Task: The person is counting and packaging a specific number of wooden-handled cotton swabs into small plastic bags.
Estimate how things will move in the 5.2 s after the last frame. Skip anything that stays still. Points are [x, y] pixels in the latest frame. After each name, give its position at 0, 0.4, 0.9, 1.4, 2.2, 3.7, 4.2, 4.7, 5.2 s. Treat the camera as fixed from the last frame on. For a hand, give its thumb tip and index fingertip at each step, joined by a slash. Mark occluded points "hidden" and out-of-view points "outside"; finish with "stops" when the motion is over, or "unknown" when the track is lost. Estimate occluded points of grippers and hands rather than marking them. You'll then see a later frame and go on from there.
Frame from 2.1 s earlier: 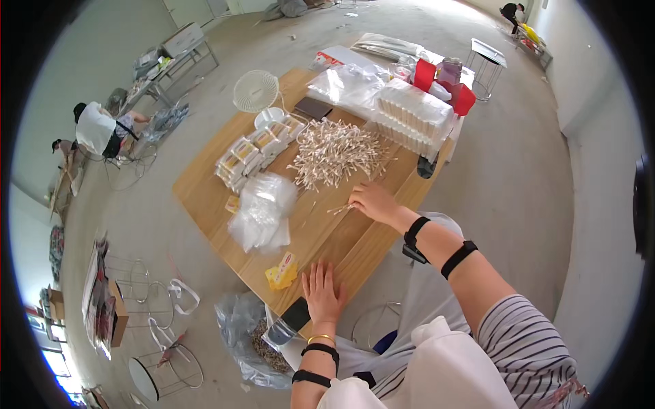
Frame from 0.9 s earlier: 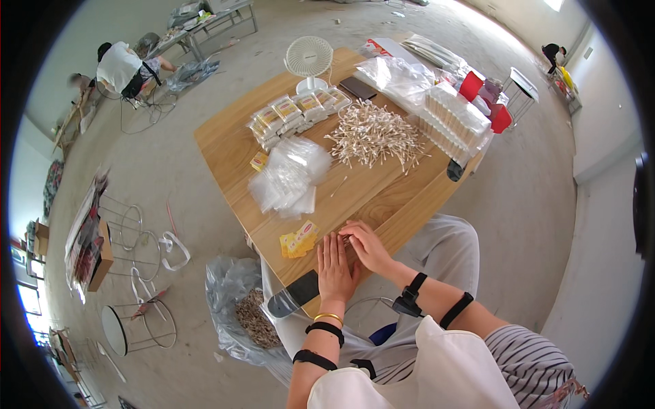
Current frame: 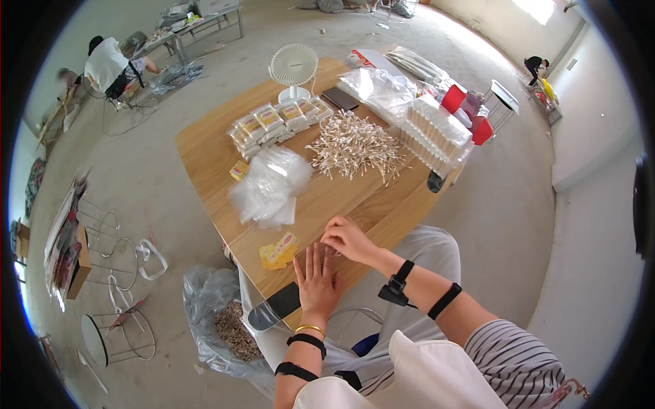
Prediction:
bunch of wooden cotton swabs: [330, 251] [331, 249] [331, 249] [335, 234] [326, 245] [334, 242] [329, 244] [338, 251] [339, 250]
right hand: [328, 239]/[326, 237] [373, 191]/[377, 172] [367, 231]/[375, 207] [343, 216]/[342, 199] [337, 233]/[330, 224] [345, 217]/[345, 216] [332, 243]/[328, 235] [350, 240]/[344, 230] [372, 236]/[373, 233]

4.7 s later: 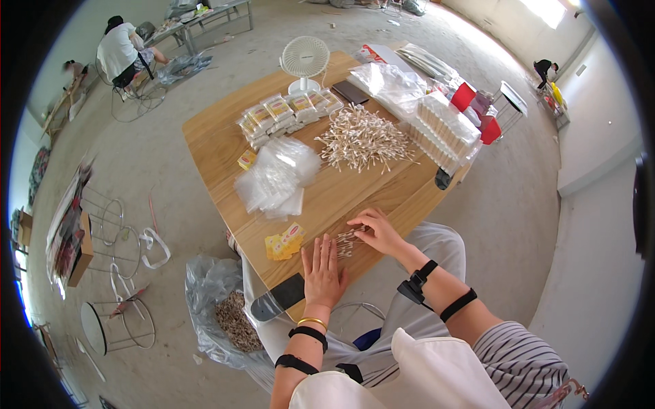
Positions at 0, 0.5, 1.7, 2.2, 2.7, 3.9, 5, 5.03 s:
bunch of wooden cotton swabs: [342, 244] [343, 244] [336, 244] [337, 243] [335, 242] [329, 238] hidden hidden
left hand: [344, 271]/[332, 240] [345, 268]/[332, 239] [342, 256]/[326, 231] [344, 259]/[327, 232] [351, 259]/[326, 230] [360, 262]/[333, 232] unknown
right hand: [355, 234]/[349, 224] [376, 231]/[378, 228] [370, 218]/[361, 212] [350, 224]/[344, 212] [359, 227]/[359, 214] stops

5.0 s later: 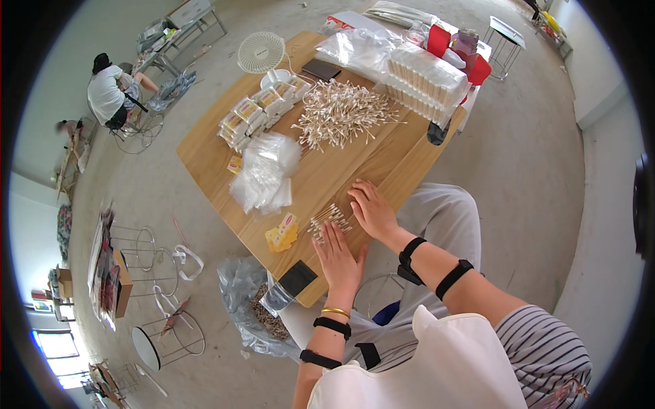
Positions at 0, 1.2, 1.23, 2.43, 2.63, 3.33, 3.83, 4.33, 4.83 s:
right hand: [353, 204]/[352, 193] [344, 230]/[341, 206] [343, 230]/[341, 205] [355, 213]/[349, 202] [341, 212]/[334, 198] [330, 205]/[320, 193] [367, 201]/[361, 193] [348, 226]/[339, 220] [346, 223]/[338, 219]

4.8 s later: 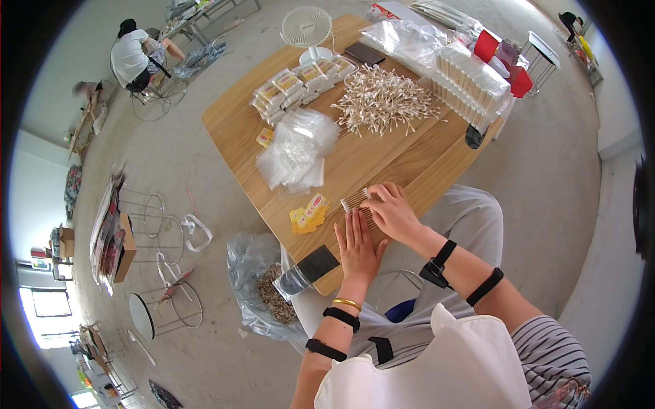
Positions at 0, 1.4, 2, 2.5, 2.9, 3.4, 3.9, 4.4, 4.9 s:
bunch of wooden cotton swabs: [360, 210] [358, 213] [361, 213] [360, 214] [362, 214] [362, 220] [318, 260] [305, 269] [294, 276]
yellow paper label: [314, 206] [314, 206] [313, 205] [345, 231] [352, 222] [358, 223] [317, 261] [305, 268] [295, 275]
small clear plastic bag: [290, 282] [290, 282] [290, 282] [290, 282] [290, 282] [290, 275] [291, 269] [291, 272] [291, 275]
left hand: [387, 239]/[359, 212] [371, 234]/[340, 211] [311, 206]/[299, 201] [339, 221]/[339, 217] [349, 218]/[338, 213] [298, 245]/[291, 248] [301, 270]/[294, 276] [302, 269]/[298, 273] [271, 268]/[284, 273]
right hand: [374, 212]/[367, 207] [363, 238]/[362, 202] [358, 242]/[360, 202] [356, 242]/[358, 203] [354, 243]/[355, 204] [355, 242]/[355, 205] [323, 272]/[316, 241] [310, 286]/[300, 255] [304, 291]/[300, 253]

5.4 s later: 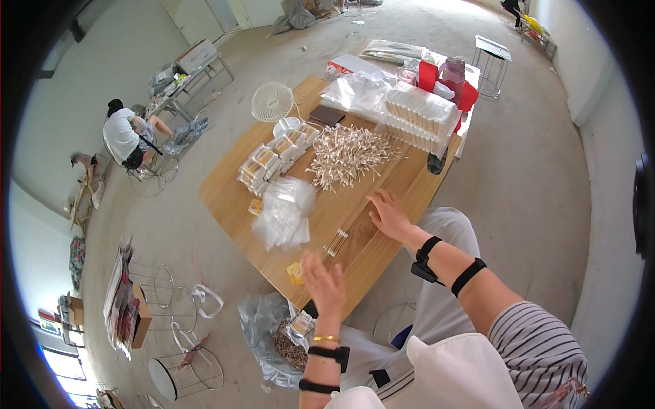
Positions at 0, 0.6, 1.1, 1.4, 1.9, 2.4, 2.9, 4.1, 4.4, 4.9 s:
second bunch of wooden cotton swabs: [336, 242] [344, 248] [352, 255] stops
left hand: [333, 266]/[312, 254] [361, 265]/[338, 247] [366, 273]/[346, 254] [367, 274]/[348, 254] [367, 275]/[347, 255] [368, 274]/[348, 255] [369, 274]/[348, 254] [368, 274]/[350, 254] [369, 273]/[351, 253] [363, 269]/[340, 247]
right hand: [371, 214]/[367, 197] [325, 203]/[324, 184] [366, 223]/[366, 208] [365, 225]/[368, 204] [337, 231]/[343, 211] [340, 233]/[339, 216] [364, 227]/[362, 224] [351, 225]/[349, 222] [347, 240]/[346, 240] [355, 236]/[350, 237]

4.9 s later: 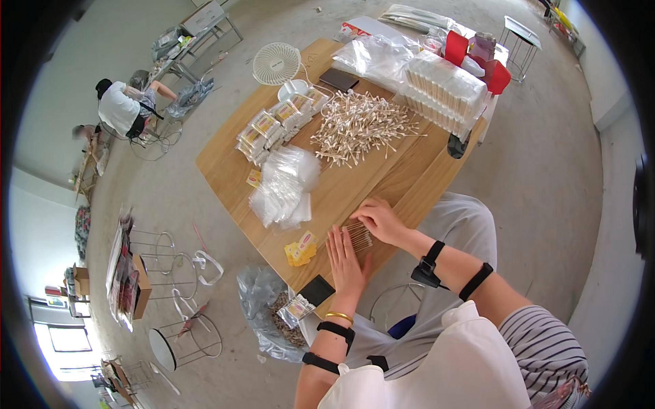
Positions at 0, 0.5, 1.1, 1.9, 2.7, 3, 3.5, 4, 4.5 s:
second bunch of wooden cotton swabs: [357, 236] [356, 234] [354, 239] [358, 237] [323, 284] [316, 290] [308, 296] [307, 296] [301, 302]
left hand: [366, 253]/[343, 228] [368, 246]/[340, 223] [363, 251]/[333, 231] [369, 245]/[344, 225] [282, 293]/[294, 297] [286, 290]/[301, 294] [285, 289]/[300, 294] [281, 291]/[298, 296] [266, 299]/[269, 295]
right hand: [360, 217]/[355, 217] [371, 206]/[362, 202] [374, 241]/[372, 214] [364, 253]/[358, 220] [336, 291]/[324, 262] [333, 292]/[317, 270] [318, 311]/[307, 278] [317, 312]/[307, 277] [368, 233]/[366, 212]

